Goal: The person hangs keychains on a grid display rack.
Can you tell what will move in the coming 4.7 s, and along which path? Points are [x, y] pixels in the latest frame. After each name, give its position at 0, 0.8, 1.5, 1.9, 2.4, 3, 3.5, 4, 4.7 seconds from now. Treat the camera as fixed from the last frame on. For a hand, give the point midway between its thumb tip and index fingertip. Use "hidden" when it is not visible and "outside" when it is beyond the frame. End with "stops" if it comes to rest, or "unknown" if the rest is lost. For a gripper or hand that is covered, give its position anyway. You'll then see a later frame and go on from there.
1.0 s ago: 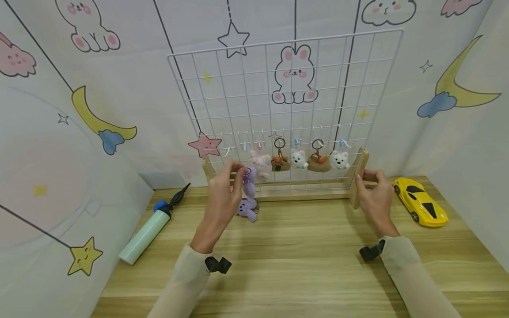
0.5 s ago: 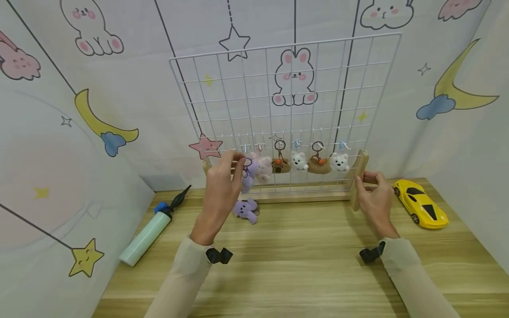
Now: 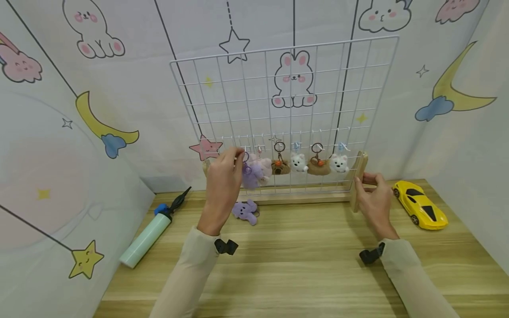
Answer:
purple bunny plush keychain: [246, 211] [246, 211] [251, 218] [247, 223] [242, 222] [230, 216] [234, 213] [229, 191] [231, 180]
left hand: [240, 153] [235, 174] [251, 207] [246, 217] [245, 215] [228, 207] [227, 200] [222, 176] [220, 160]

